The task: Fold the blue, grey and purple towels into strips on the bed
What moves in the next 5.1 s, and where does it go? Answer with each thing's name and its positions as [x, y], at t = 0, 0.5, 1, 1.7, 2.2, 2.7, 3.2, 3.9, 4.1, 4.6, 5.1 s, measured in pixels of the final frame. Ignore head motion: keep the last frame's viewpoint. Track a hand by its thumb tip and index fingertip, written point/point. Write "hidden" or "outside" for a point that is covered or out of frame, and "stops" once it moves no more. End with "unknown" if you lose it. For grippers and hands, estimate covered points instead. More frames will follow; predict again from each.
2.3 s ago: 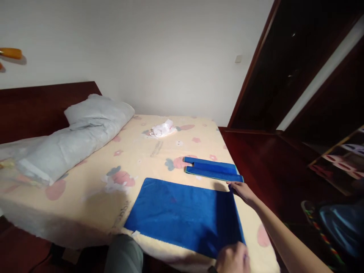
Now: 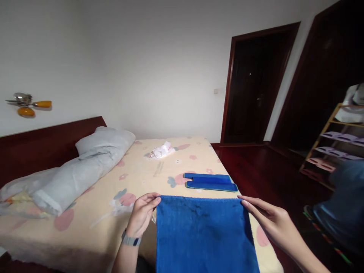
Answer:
light blue towel: [204, 237] [203, 227] [202, 229] [204, 231] [203, 228] [202, 228] [202, 228] [202, 229] [203, 228] [201, 229] [202, 226]
left hand: [159, 199]/[158, 196] [181, 220]/[178, 224] [177, 249]/[174, 260] [178, 260]/[179, 254] [177, 251]/[179, 253] [178, 250]/[177, 253] [177, 249]/[176, 254] outside/[203, 257] outside/[202, 256] [175, 261]/[184, 253] [175, 254]/[179, 248]
right hand: [245, 206]/[240, 198] [228, 217]/[227, 222] [239, 262]/[241, 268] [243, 271]/[239, 265] [240, 261]/[237, 260] [239, 259]/[236, 257] [237, 258]/[237, 258] [228, 272]/[220, 255] outside/[204, 260] outside/[229, 257] [239, 261]/[233, 252]

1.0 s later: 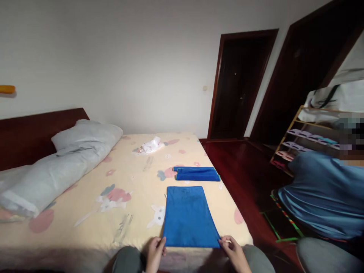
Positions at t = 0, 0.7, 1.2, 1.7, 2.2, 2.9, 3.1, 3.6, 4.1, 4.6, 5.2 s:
left hand: [167, 235]/[164, 245] [167, 244]/[168, 239] [166, 237]/[168, 238] [167, 235]/[166, 239] [167, 235]/[166, 240] [187, 259]/[190, 238] [184, 257]/[189, 238] [164, 246]/[172, 238] [164, 240]/[168, 234] [167, 243]/[166, 236] [168, 239]/[164, 237]
right hand: [219, 238]/[221, 243] [222, 244]/[219, 241] [221, 238]/[218, 237] [219, 236]/[217, 235] [218, 235]/[218, 236] [210, 248]/[204, 235] [199, 260]/[191, 241] [222, 250]/[212, 236] [219, 238]/[215, 231] [221, 241]/[217, 236] [220, 239]/[220, 237]

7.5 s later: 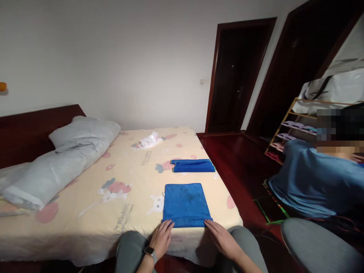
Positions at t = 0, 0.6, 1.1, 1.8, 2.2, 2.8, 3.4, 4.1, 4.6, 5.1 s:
left hand: [166, 233]/[175, 223] [162, 224]/[166, 218] [163, 224]/[165, 218] [165, 222]/[164, 219] [165, 221]/[165, 224] [176, 231]/[179, 224] [174, 230]/[180, 220] [163, 229]/[171, 225] [164, 223]/[166, 217] [163, 222]/[164, 216]
right hand: [215, 238]/[202, 223] [212, 226]/[205, 219] [212, 222]/[210, 217] [213, 220]/[212, 216] [212, 220]/[212, 217] [206, 229]/[202, 223] [208, 231]/[200, 219] [214, 226]/[208, 218] [212, 221]/[209, 215] [212, 219]/[210, 215]

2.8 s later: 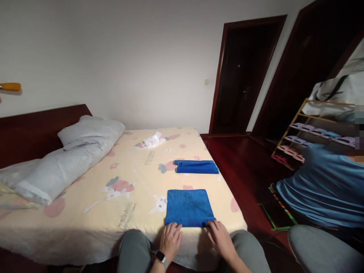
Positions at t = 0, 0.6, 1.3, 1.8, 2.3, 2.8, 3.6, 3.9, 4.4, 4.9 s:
left hand: [179, 232]/[182, 225] [177, 230]/[182, 221] [166, 229]/[173, 225] [167, 223]/[168, 217] [166, 222]/[167, 216] unknown
right hand: [209, 231]/[205, 225] [211, 234]/[203, 221] [218, 229]/[211, 221] [215, 223]/[213, 217] [215, 221]/[214, 217] [216, 220]/[215, 216] [216, 223]/[216, 226] [216, 223]/[217, 219] [208, 236]/[199, 220] [216, 224]/[213, 216]

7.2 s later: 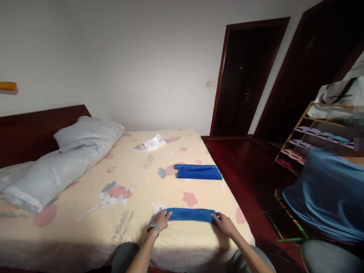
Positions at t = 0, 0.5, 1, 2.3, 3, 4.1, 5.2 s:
light blue towel: [191, 215] [191, 210] [200, 174] [201, 179] stops
dark blue towel with green trim: [198, 174] [198, 174] [198, 174] [200, 170] [199, 170] [199, 167] [200, 154]
right hand: [212, 213]/[214, 218] [214, 207]/[217, 216] [217, 172]/[218, 175] [221, 166]/[221, 167] [215, 174]/[212, 170] [219, 175]/[215, 174] [218, 168]/[212, 166]

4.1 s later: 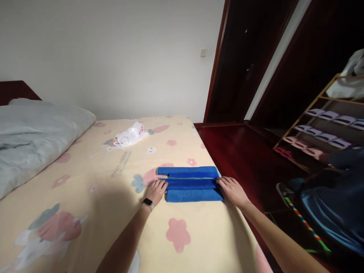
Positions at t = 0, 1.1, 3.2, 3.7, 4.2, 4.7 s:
light blue towel: [194, 196] [194, 196] [194, 195] [200, 160] [195, 163] [190, 163]
dark blue towel with green trim: [192, 184] [194, 169] stops
left hand: [164, 187]/[169, 184] [159, 173]/[165, 169] [175, 188]/[171, 197] [176, 159]/[172, 161] [174, 162]/[171, 163] [165, 194]/[168, 195]
right hand: [222, 186]/[215, 183] [218, 172]/[210, 169] [216, 189]/[218, 196] [224, 158]/[224, 158] [216, 160]/[218, 156] [195, 176]/[188, 159]

